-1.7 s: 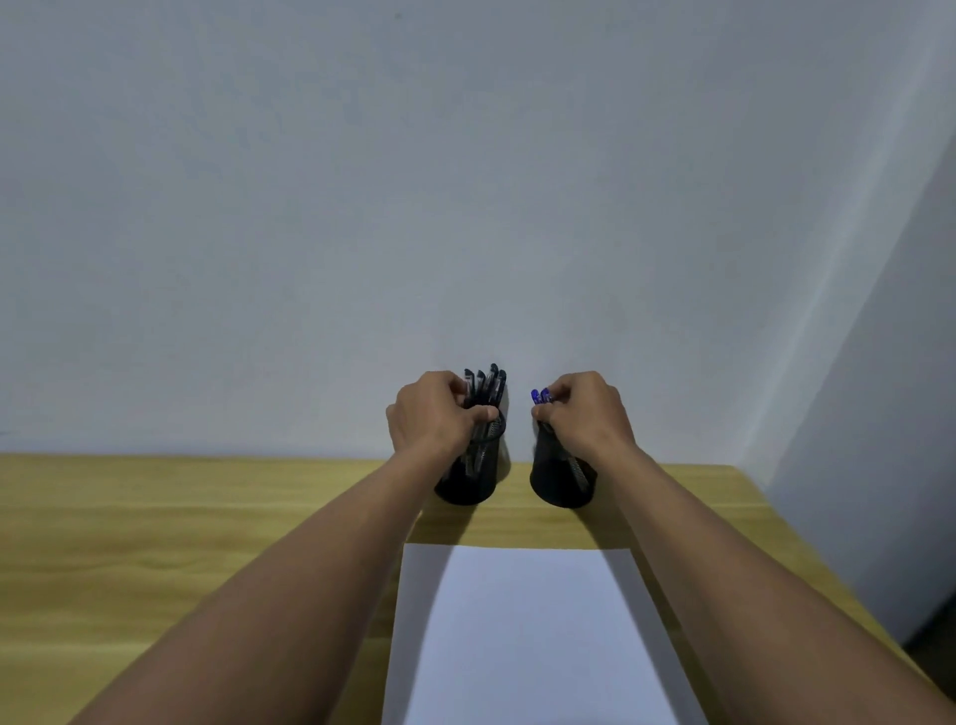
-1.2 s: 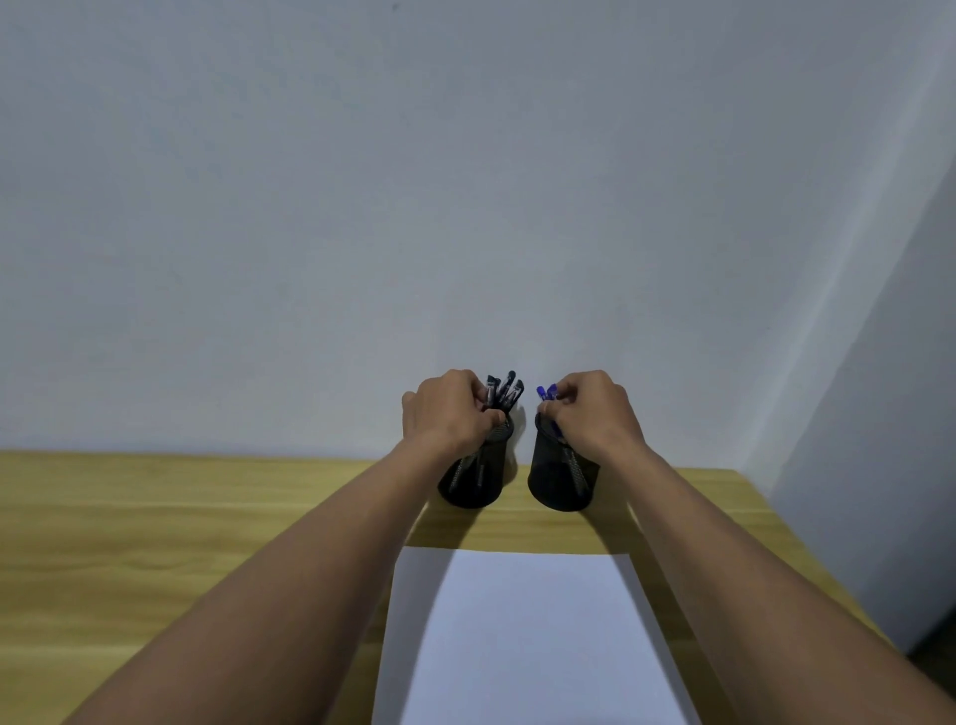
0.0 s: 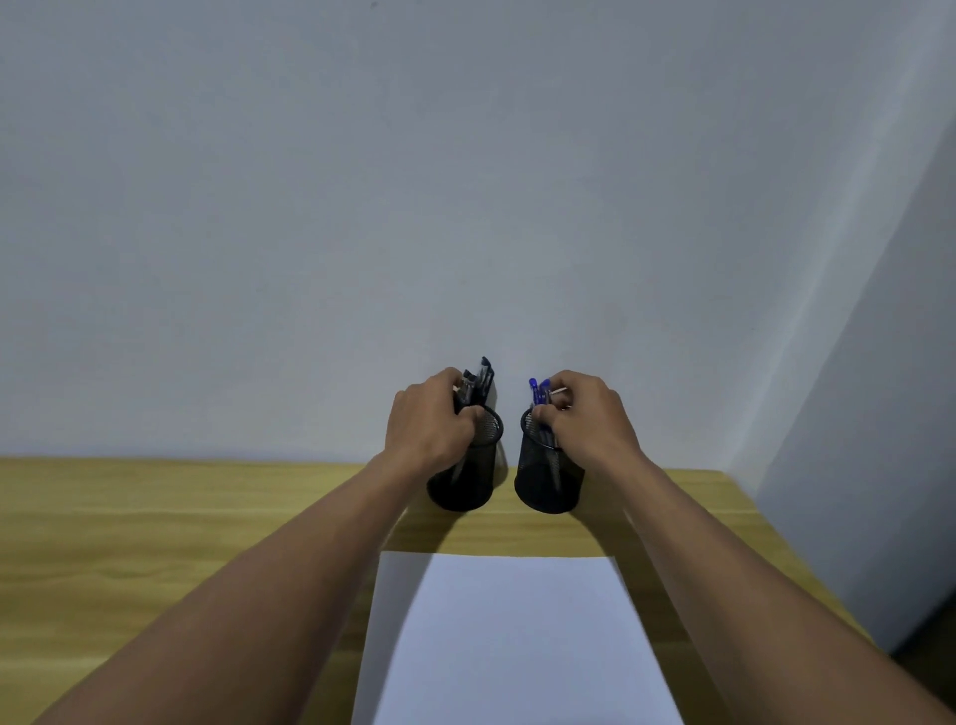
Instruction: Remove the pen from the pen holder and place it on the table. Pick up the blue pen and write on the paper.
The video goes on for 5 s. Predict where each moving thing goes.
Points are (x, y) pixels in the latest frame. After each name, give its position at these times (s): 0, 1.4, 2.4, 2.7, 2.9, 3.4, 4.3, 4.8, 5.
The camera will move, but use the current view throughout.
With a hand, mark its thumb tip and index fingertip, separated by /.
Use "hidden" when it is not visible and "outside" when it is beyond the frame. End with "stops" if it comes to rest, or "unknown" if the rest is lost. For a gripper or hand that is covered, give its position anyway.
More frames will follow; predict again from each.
bunch of black pens: (472, 396) (483, 496) (395, 528) (413, 546) stops
blue pen: (542, 414) (568, 500) (575, 528) (593, 533) (598, 532) (561, 513) (475, 521) (498, 506) (495, 530)
blue pen: (548, 411) (574, 495) (580, 522) stops
blue pen cap: hidden hidden hidden hidden hidden hidden (392, 534) (353, 517) (318, 573)
left hand: (480, 402)/(463, 393) (458, 503)/(467, 488) (531, 518)/(531, 502) (544, 517)/(554, 515) (549, 513)/(561, 510) (498, 519)/(508, 512) (377, 546)/(382, 534) (325, 539)/(334, 540) (297, 591)/(304, 581)
right hand: (539, 408)/(538, 396) (597, 503)/(549, 490) (619, 535)/(586, 512) (626, 525)/(598, 507) (635, 525)/(612, 514) (587, 525)/(587, 523) (431, 518)/(426, 528) (463, 501)/(462, 512) (463, 534)/(457, 539)

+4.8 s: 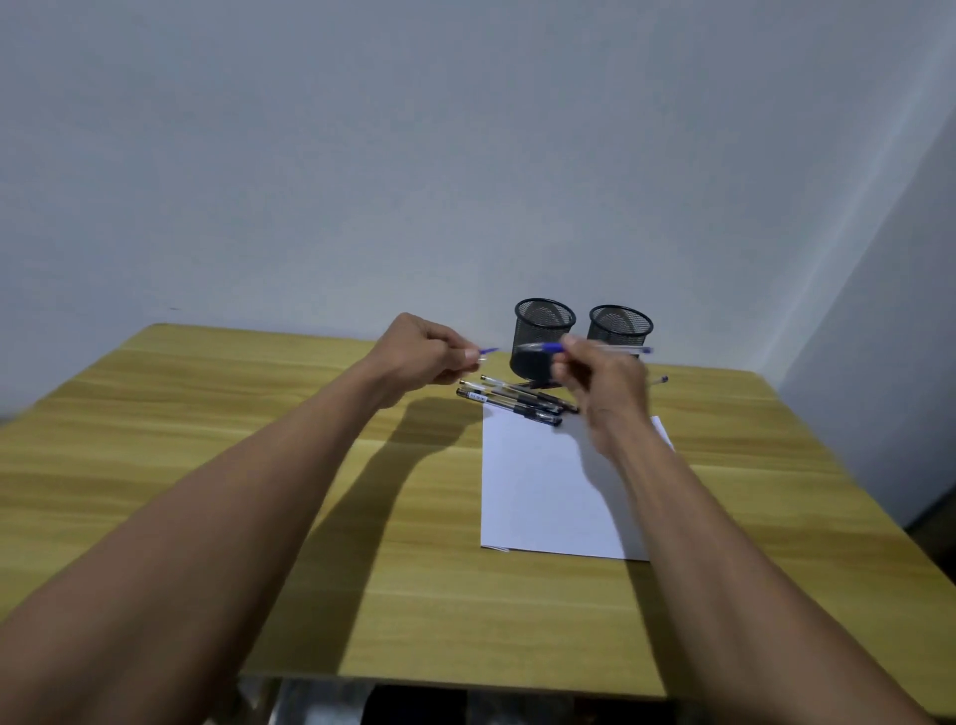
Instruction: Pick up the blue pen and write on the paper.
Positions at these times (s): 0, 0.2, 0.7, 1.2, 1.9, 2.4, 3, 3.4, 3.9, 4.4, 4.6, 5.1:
blue pen: (586, 348) (581, 366) (560, 380) (556, 376) (541, 395) (540, 394) (545, 400) (548, 399) (559, 379) (579, 377) (591, 372) (621, 356)
blue pen cap: (484, 351) (452, 395) (451, 398) (451, 401) (451, 401) (451, 401) (451, 401) (451, 401) (452, 399) (489, 384) (517, 381) (554, 363)
left hand: (466, 364)/(471, 365) (438, 406)/(444, 398) (466, 409)/(462, 404) (509, 451)/(469, 453) (499, 451)/(469, 429) (500, 450)/(472, 411) (503, 449)/(475, 407) (502, 449)/(475, 407) (451, 392)/(439, 385) (480, 385)/(481, 379) (509, 381)/(509, 374) (533, 365)/(536, 361)
right hand: (560, 345)/(560, 350) (558, 369)/(554, 371) (533, 380)/(524, 382) (529, 378)/(519, 378) (518, 397)/(514, 404) (516, 394)/(519, 403) (521, 404)/(525, 410) (524, 405)/(531, 411) (536, 377)/(532, 385) (555, 373)/(554, 375) (566, 371)/(566, 372) (597, 352)/(603, 354)

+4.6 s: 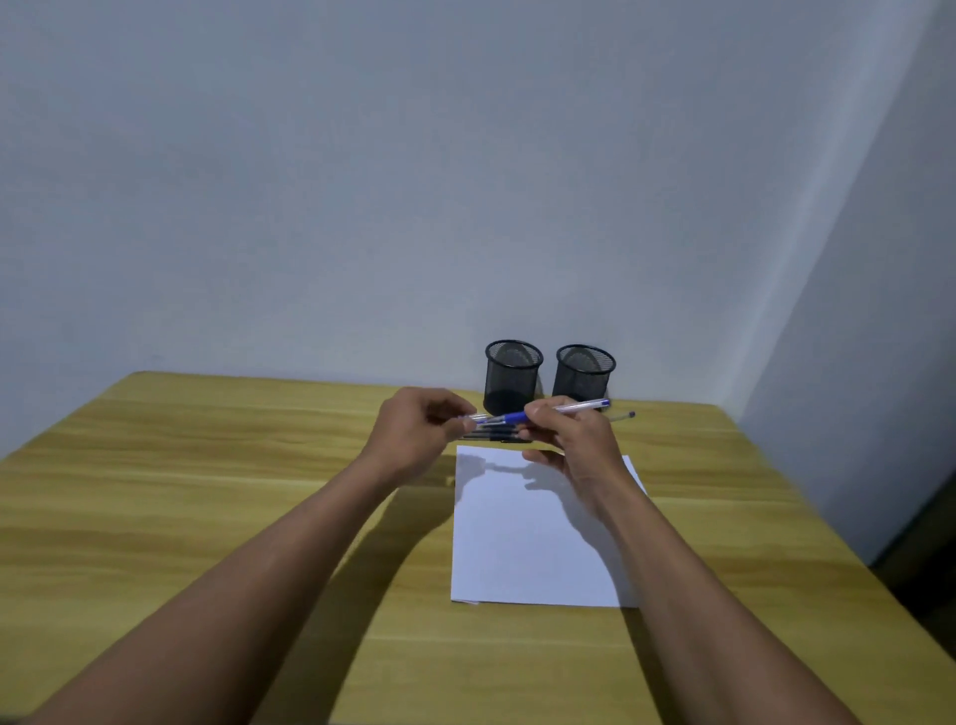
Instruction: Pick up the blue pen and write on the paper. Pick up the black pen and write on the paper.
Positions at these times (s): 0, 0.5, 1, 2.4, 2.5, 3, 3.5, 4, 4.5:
blue pen: (548, 411) (571, 396) (569, 391) (733, 441) (727, 442) (721, 434) (726, 444) stops
blue pen: (617, 419) (617, 419) (617, 419) (617, 419) (617, 419) (617, 419) (601, 421) (611, 429) (626, 399)
blue pen cap: (481, 422) (512, 404) (515, 388) hidden hidden hidden hidden hidden hidden
left hand: (473, 422)/(474, 416) (494, 407)/(497, 402) (500, 391)/(508, 388) (717, 457)/(692, 431) (721, 465)/(690, 448) (712, 458)/(689, 440) (573, 423)/(576, 424) (572, 424)/(579, 424) (570, 400)/(581, 398)
right hand: (526, 411)/(526, 412) (552, 393)/(557, 394) (541, 384)/(541, 388) (743, 442)/(735, 443) (738, 441)/(732, 444) (726, 434)/(733, 426) (634, 424)/(616, 414) (637, 422)/(626, 423) (636, 398)/(638, 398)

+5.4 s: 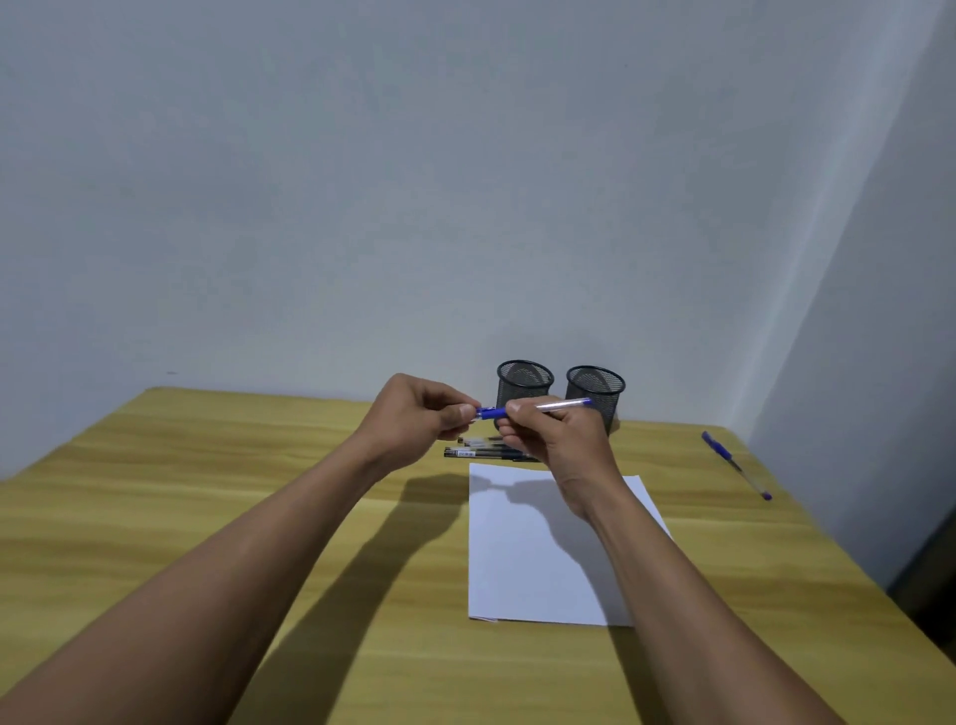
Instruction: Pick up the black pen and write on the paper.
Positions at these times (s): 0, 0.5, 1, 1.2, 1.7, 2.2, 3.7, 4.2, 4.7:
blue pen: (533, 408) (526, 415) (554, 428) (534, 440) (528, 474) (524, 482) (540, 477) (547, 459) (582, 448)
blue pen cap: (484, 414) (477, 415) (443, 425) (447, 443) (447, 457) (447, 471) (447, 471) (452, 465) (489, 455)
left hand: (466, 410)/(474, 412) (464, 410)/(470, 412) (434, 420)/(439, 420) (438, 445)/(446, 441) (453, 470)/(447, 461) (471, 526)/(437, 520) (475, 526)/(454, 500) (452, 460)/(438, 475) (478, 459)/(478, 452)
right hand: (509, 407)/(506, 410) (500, 409)/(497, 412) (530, 419)/(526, 426) (511, 434)/(507, 437) (504, 472)/(499, 483) (497, 485)/(497, 495) (515, 480)/(511, 487) (527, 455)/(517, 464) (557, 444)/(552, 447)

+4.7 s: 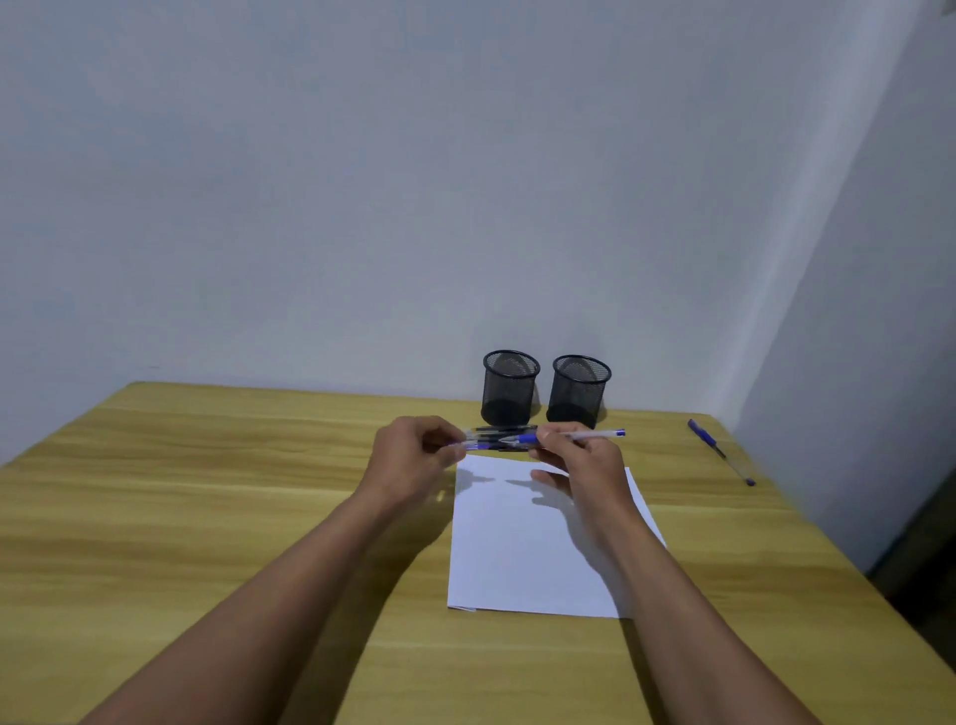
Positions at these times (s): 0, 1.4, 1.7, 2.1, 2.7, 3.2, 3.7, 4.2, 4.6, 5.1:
blue pen: (563, 437) (608, 440) (699, 438) (762, 441) (746, 453) (742, 455) stops
black pen: hidden hidden hidden hidden hidden hidden (506, 445) (481, 448) (486, 417) (537, 416)
left hand: (461, 449)/(462, 442) (558, 419)/(566, 414) (654, 425)/(638, 410) (724, 471)/(695, 439) (726, 479)/(690, 456) (685, 450)/(657, 411) (483, 429)/(478, 415) (424, 444)/(448, 441) (446, 397)/(461, 396) (471, 434)/(481, 437)
right hand: (539, 433)/(535, 436) (619, 448)/(616, 443) (714, 452)/(707, 454) (776, 449)/(762, 458) (760, 453)/(753, 451) (722, 433)/(721, 423) (552, 433)/(546, 425) (524, 440)/(510, 436) (513, 421)/(506, 427) (502, 431)/(505, 427)

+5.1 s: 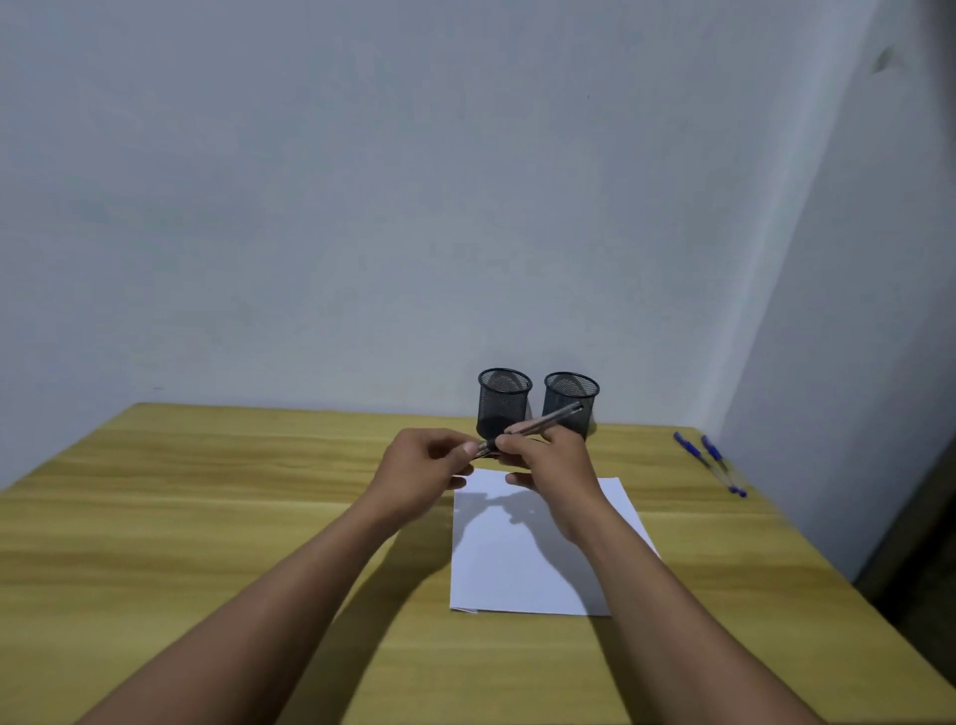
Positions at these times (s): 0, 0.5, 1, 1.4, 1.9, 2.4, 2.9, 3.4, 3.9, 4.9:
black pen: (532, 426) (515, 445) (505, 452) (510, 461) (507, 485) (507, 489) (510, 492) (517, 487) (525, 466) (555, 447)
black pen cap: (484, 448) (462, 452) (455, 458) (437, 476) (435, 477) (424, 480) (424, 480) (424, 480) (430, 476) (502, 452)
left hand: (470, 444)/(480, 447) (450, 448)/(459, 445) (438, 455)/(448, 454) (425, 472)/(427, 466) (439, 481)/(426, 467) (454, 530)/(431, 502) (453, 531)/(430, 503) (453, 531)/(430, 503) (419, 472)/(411, 474) (487, 453)/(491, 449)
right hand: (500, 440)/(503, 437) (481, 447)/(481, 448) (474, 453)/(471, 455) (484, 465)/(482, 470) (479, 491)/(478, 503) (478, 494)/(479, 506) (483, 498)/(484, 510) (491, 494)/(493, 500) (500, 468)/(498, 479) (525, 444)/(524, 446)

